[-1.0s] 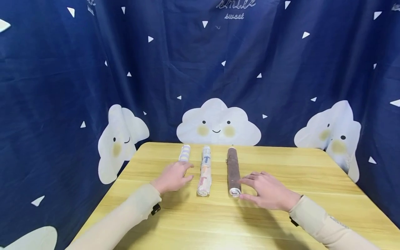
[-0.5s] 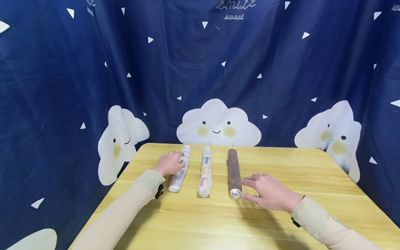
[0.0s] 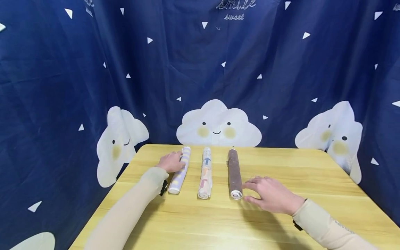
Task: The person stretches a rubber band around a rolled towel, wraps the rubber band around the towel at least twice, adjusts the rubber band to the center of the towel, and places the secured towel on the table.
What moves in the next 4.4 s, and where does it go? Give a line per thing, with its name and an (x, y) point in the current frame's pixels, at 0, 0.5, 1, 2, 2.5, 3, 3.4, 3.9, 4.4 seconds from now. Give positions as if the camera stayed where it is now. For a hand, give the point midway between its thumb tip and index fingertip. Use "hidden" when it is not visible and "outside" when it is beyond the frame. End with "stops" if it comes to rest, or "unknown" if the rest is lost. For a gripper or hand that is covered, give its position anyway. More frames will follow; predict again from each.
purple and yellow rolled towel: (181, 169) (182, 170) (182, 169) (182, 167) (185, 164) (188, 163) (195, 165) (198, 170) (198, 173)
left hand: (182, 158) (185, 158) (184, 159) (184, 155) (188, 151) (190, 151) (196, 157) (201, 163) (201, 167)
right hand: (242, 194) (243, 196) (245, 197) (249, 195) (249, 193) (255, 191) (258, 191) stops

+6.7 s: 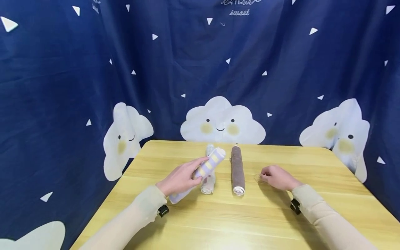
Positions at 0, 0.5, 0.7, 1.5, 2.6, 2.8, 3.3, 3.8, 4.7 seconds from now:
thin tan rubber band: (258, 178) (257, 177) (255, 174) (248, 163) (240, 171) (240, 172) (237, 173) (237, 171) (228, 168)
left hand: (204, 168) (205, 169) (205, 169) (205, 170) (207, 173) (208, 172) (210, 175) (210, 175) (213, 178)
right hand: (261, 179) (256, 173) (254, 169) (246, 160) (235, 173) (234, 172) (234, 175) (231, 172) (221, 168)

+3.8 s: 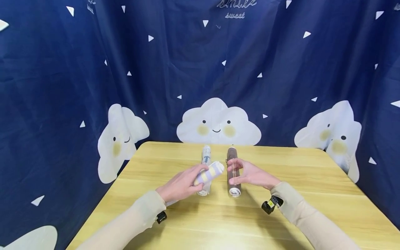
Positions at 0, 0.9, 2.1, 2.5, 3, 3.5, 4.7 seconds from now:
thin tan rubber band: (233, 172) (224, 169) (223, 169) (221, 168) (216, 171) (217, 172) (209, 168)
left hand: (206, 177) (209, 180) (208, 176) (207, 175) (209, 175) (214, 175) (207, 158)
right hand: (227, 173) (217, 170) (217, 169) (214, 168) (210, 175) stops

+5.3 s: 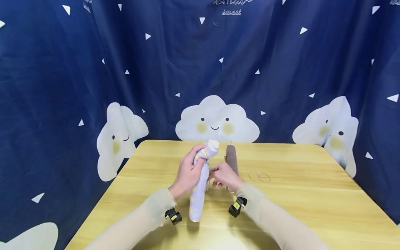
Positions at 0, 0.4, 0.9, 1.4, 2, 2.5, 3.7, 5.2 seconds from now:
purple and yellow rolled towel: (201, 181) (201, 185) (200, 182) (204, 181) (198, 190) (198, 192) (202, 188) (203, 186)
thin tan rubber band: (209, 165) (213, 154) (209, 152) (209, 150) (210, 158) (216, 165) (221, 169) (223, 169)
left hand: (204, 152) (201, 154) (199, 152) (199, 152) (207, 159) (214, 168) (216, 173) (218, 172)
right hand: (206, 174) (215, 142) (216, 145) (214, 146) (211, 152) (212, 161) (220, 168) (224, 166)

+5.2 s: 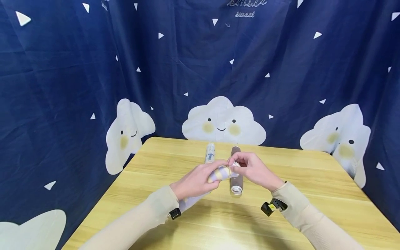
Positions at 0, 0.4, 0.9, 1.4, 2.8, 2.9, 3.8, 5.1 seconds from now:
purple and yellow rolled towel: (209, 186) (207, 186) (204, 194) (206, 188) (206, 196) (207, 197) (209, 190) (210, 187)
left hand: (224, 173) (222, 177) (218, 184) (222, 178) (220, 189) (221, 187) (223, 177) (224, 179)

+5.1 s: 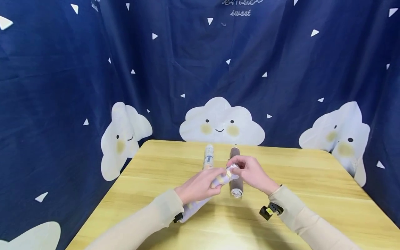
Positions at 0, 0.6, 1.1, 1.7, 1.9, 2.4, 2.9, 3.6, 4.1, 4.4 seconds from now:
left hand: (223, 183) (228, 174) (227, 171) (224, 179) (224, 180) (223, 181) (225, 181) (219, 186) (228, 179) (225, 179)

